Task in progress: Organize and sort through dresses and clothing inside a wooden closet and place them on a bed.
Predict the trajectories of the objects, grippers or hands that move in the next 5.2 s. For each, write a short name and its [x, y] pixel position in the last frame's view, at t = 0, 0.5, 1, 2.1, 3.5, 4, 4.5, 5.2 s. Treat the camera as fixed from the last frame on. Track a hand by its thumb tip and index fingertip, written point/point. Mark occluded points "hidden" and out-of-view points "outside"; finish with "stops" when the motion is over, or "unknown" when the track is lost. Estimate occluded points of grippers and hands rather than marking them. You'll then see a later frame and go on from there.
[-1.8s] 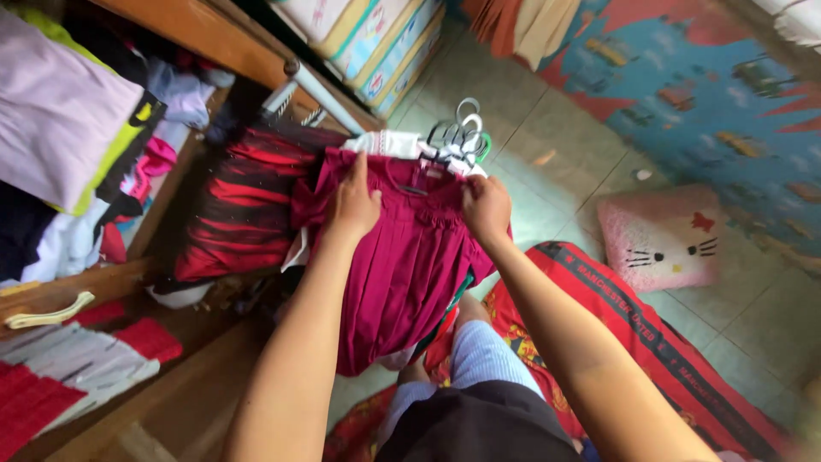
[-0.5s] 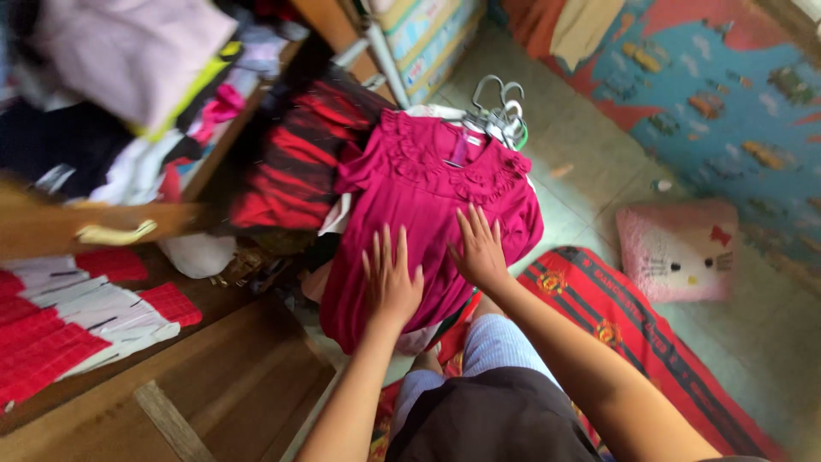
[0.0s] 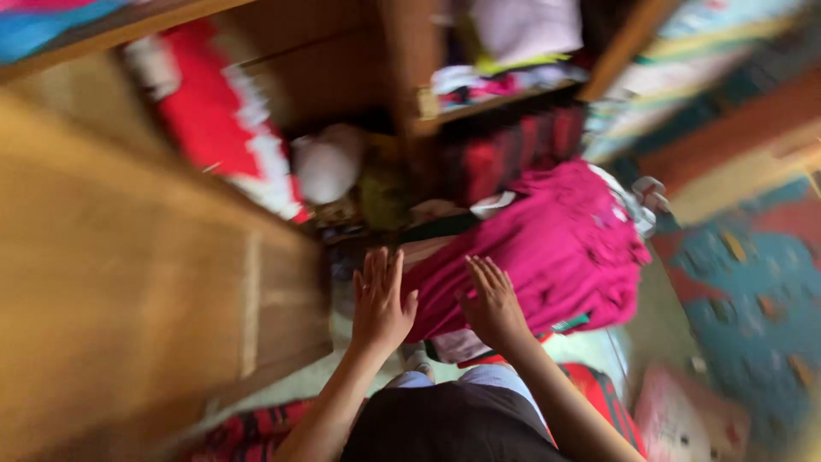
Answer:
red and white dress on a pink hanger: [231, 115] [231, 115] [231, 115] [269, 104] [286, 156] [288, 153] [297, 152] [314, 180]
left hand: [416, 291]/[397, 250] [332, 297]/[292, 256] [336, 289]/[297, 249] [219, 93]/[172, 79] [174, 104]/[156, 83] [178, 87]/[167, 75] [189, 94]/[174, 76] [250, 208]/[234, 188]
right hand: [458, 295]/[468, 258] [363, 294]/[362, 242] [356, 285]/[355, 236] [276, 190]/[276, 147] [331, 227]/[335, 191] [332, 226]/[334, 190] [334, 222]/[338, 187] [330, 213]/[332, 175]

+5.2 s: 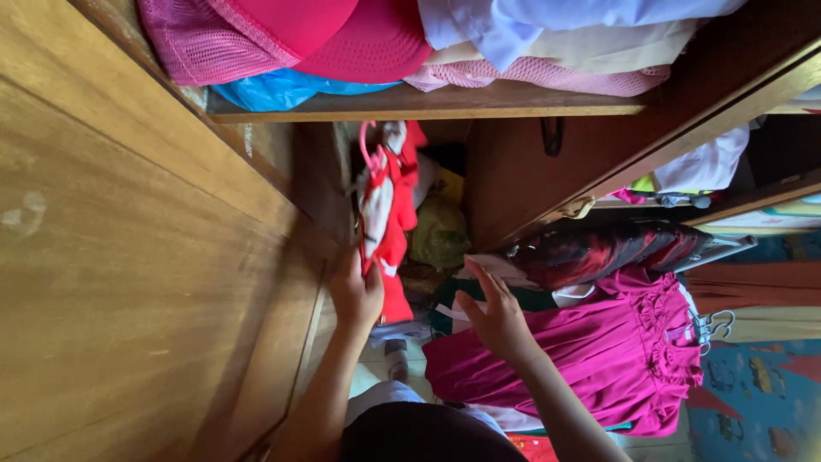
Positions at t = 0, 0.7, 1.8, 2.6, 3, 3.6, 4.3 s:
red and white dress on a pink hanger: [390, 212] [498, 282] [579, 419] [527, 397] [552, 395] outside outside
left hand: [372, 259]/[365, 237] [527, 384]/[528, 356] [563, 373]/[594, 346] [515, 325]/[503, 307] [555, 363]/[539, 336] outside outside
right hand: [459, 296]/[470, 258] [514, 276]/[516, 259] [616, 385]/[597, 355] outside outside/[632, 440] outside outside

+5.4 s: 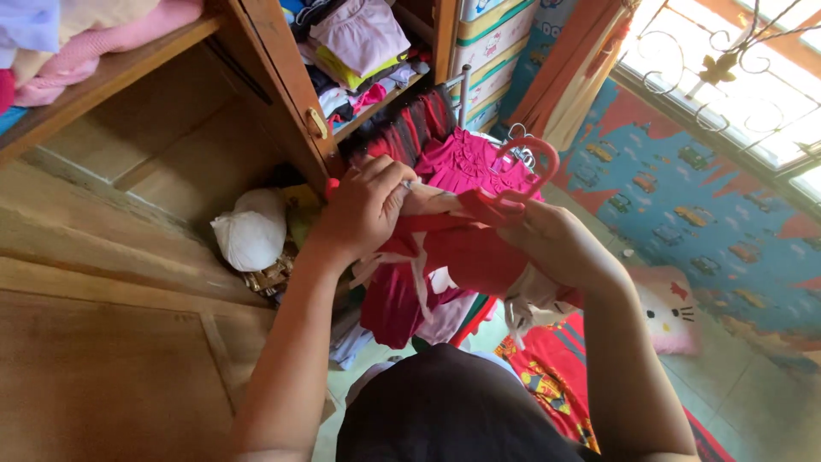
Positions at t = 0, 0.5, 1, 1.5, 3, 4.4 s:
red and white dress on a pink hanger: [455, 254] [450, 266] [460, 250] [465, 234] [474, 193] [474, 193]
left hand: [406, 187]/[410, 180] [374, 210]/[392, 194] [441, 166]/[454, 154] [489, 129]/[489, 122] [430, 270]/[414, 243] [357, 320]/[343, 307]
right hand: [504, 230]/[495, 201] [511, 269]/[513, 224] [542, 223]/[548, 210] [535, 171]/[539, 166] [458, 228]/[455, 204] [369, 293]/[360, 277]

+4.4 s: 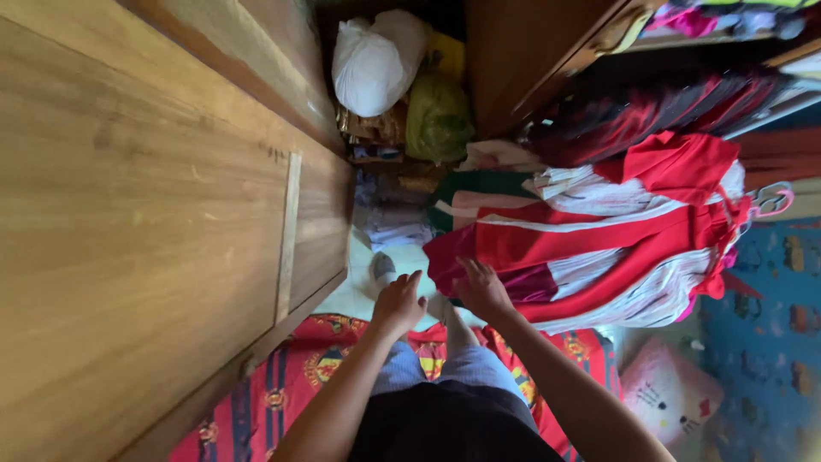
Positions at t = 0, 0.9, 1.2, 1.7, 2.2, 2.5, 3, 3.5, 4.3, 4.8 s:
bundle of yellow and lilac dresses: [413, 186] [413, 186] [413, 186] [436, 158] [437, 167] [436, 167] [429, 174] [425, 197] [424, 196] [456, 252]
left hand: [424, 298]/[418, 270] [398, 241]/[390, 217] [413, 218]/[404, 201] [425, 181]/[423, 166] [431, 182]/[431, 174] [437, 186]/[436, 175] [421, 195]/[419, 189] [428, 203]/[426, 196] [391, 262]/[388, 259] [440, 256]/[450, 245]
right hand: [457, 283]/[459, 257] [423, 234]/[429, 212] [423, 220]/[428, 202] [432, 208]/[443, 195] [438, 208]/[447, 201] [441, 209]/[448, 206] [445, 192]/[448, 191] [440, 200]/[430, 201] [457, 239]/[452, 231] [500, 339]/[485, 314]

